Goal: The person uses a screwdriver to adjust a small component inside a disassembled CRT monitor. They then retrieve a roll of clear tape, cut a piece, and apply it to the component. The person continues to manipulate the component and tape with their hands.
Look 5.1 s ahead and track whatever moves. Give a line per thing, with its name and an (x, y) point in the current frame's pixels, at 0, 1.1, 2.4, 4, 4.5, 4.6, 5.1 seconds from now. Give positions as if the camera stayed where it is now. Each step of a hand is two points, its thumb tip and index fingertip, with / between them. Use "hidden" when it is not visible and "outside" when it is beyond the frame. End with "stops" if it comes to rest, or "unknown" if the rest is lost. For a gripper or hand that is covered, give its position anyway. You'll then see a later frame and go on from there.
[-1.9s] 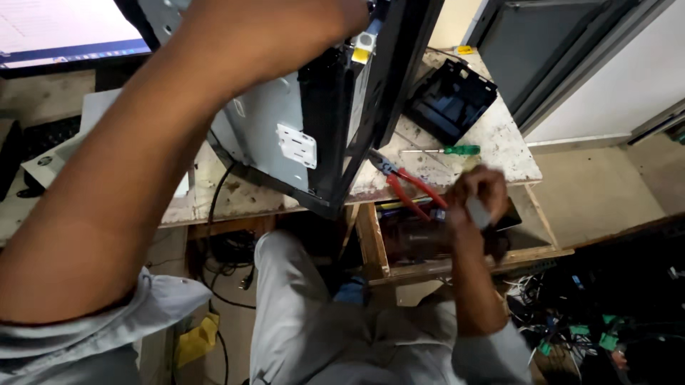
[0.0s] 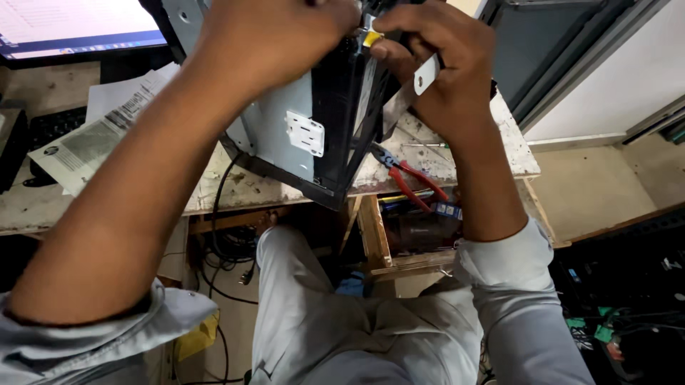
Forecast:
white-handled knife blade: (421, 81) (416, 77) (408, 94) hidden hidden (544, 227) (525, 254)
small metal solenoid with yellow band: (370, 32) (376, 33) (381, 33) (387, 37) hidden hidden hidden
right hand: (372, 42)/(382, 27) (381, 47)/(372, 23) (388, 48)/(388, 29) outside unknown

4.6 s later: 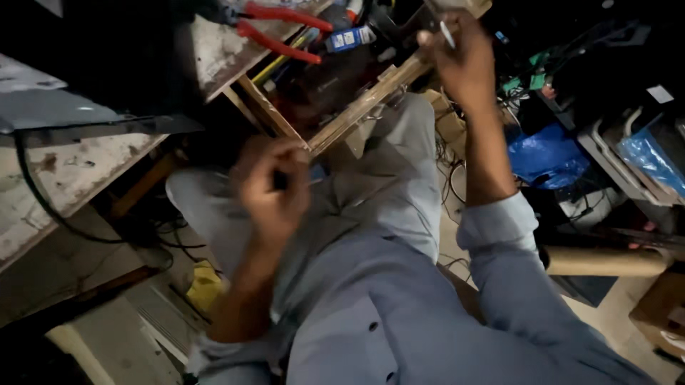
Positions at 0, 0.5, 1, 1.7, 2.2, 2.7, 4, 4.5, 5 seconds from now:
white-handled knife blade: (444, 30) (436, 76) (430, 86) (415, 95) (409, 104) (477, 68) (446, 85) (397, 111) (389, 109)
left hand: (298, 153)/(300, 148) (372, 152)/(369, 146) (354, 135)/(353, 132) (364, 132)/(364, 131) (365, 140)/(363, 140) (365, 156)/(362, 150) (397, 114)/(391, 108) (390, 117)/(392, 110) (391, 120)/(392, 115)
right hand: (427, 37)/(437, 27) (443, 76)/(439, 73) (448, 83)/(441, 84) (428, 95)/(416, 100) (411, 102)/(416, 101) (480, 69)/(483, 66) (454, 86)/(452, 84) (399, 112)/(397, 109) (396, 109)/(394, 104)

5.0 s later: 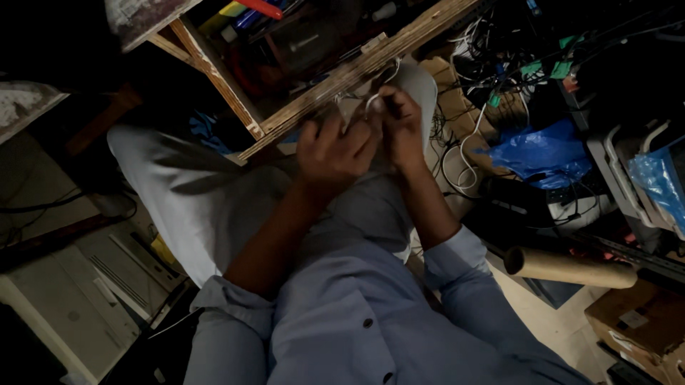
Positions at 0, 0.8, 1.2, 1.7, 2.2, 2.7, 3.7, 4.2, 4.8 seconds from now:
white-handled knife blade: (372, 102) (408, 95) (377, 95) (375, 98) (440, 65) (496, 37) (356, 68) (364, 60) (301, 91)
piece of clear tape: (362, 112) (365, 112) (361, 112) (359, 113) (371, 114) (360, 126) (321, 172) (333, 170) (323, 183)
left hand: (366, 124)/(368, 118) (369, 132)/(372, 127) (365, 124)/(366, 127) (366, 119)/(358, 135) (373, 120)/(360, 138) (394, 138)/(384, 151) (266, 192)/(294, 179) (282, 190)/(308, 190) (296, 226)/(288, 213)
right hand: (381, 102)/(379, 95) (448, 89)/(429, 92) (399, 98)/(381, 84) (414, 100)/(392, 84) (494, 53)/(484, 38) (510, 42)/(522, 54) (341, 157)/(348, 147) (351, 147)/(357, 140) (356, 187)/(349, 164)

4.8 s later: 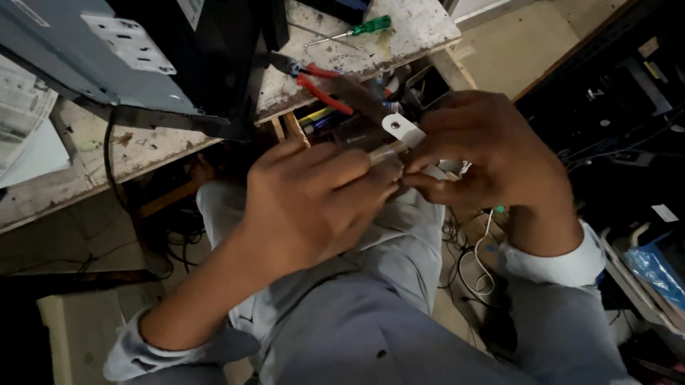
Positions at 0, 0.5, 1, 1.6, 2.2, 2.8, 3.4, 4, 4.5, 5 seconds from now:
white-handled knife blade: (393, 125) (386, 98) (343, 1) outside outside outside outside outside outside outside
piece of clear tape: (400, 171) (394, 155) (298, 74) outside outside outside outside outside outside outside
left hand: (384, 191)/(388, 173) (386, 164)/(378, 145) (273, 60)/(269, 53) outside outside outside outside outside outside outside
right hand: (413, 186)/(414, 166) (408, 168)/(411, 145) (328, 94)/(317, 71) outside outside outside outside outside outside outside

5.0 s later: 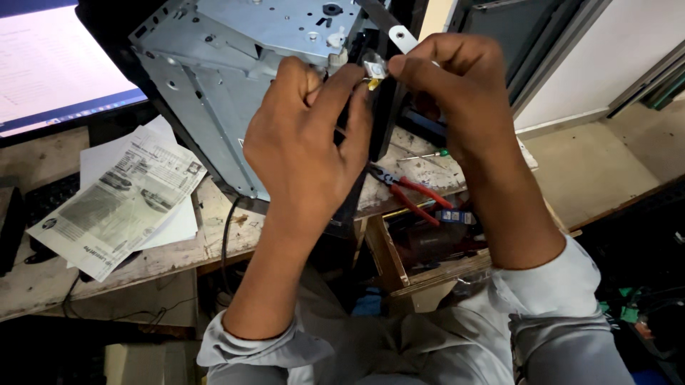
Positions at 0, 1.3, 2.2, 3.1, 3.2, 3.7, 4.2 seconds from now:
white-handled knife blade: (399, 35) (386, 5) (383, 19) stops
left hand: (361, 87)/(356, 70) (356, 86)/(328, 56) (358, 88)/(353, 66) (359, 90)/(357, 70) stops
right hand: (399, 64)/(404, 77) (396, 46)/(403, 63) (399, 48)/(400, 61) (402, 51)/(406, 64) stops

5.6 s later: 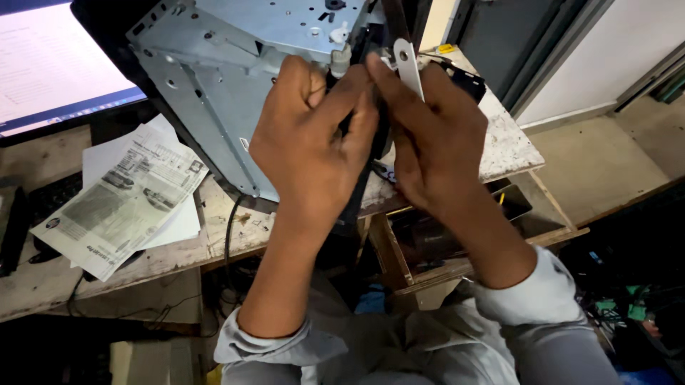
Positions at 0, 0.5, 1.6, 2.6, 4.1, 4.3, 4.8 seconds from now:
white-handled knife blade: (404, 56) (426, 49) (392, 47) (400, 65) (449, 67) stops
small metal solenoid with yellow band: (385, 64) (378, 67) (370, 68) (391, 70) stops
piece of clear tape: (371, 58) (374, 61) (364, 56) (400, 54) (397, 51) (408, 57) (407, 60)
left hand: (367, 94)/(364, 78) (366, 93)/(365, 75) (364, 82)/(331, 60) (369, 70)/(391, 62) (381, 51)/(386, 39) (392, 63)/(398, 51) (383, 69)/(398, 53)
right hand: (404, 109)/(381, 65) (422, 106)/(393, 62) (384, 95)/(380, 49) (390, 101)/(417, 43) (386, 82)/(389, 69) stops

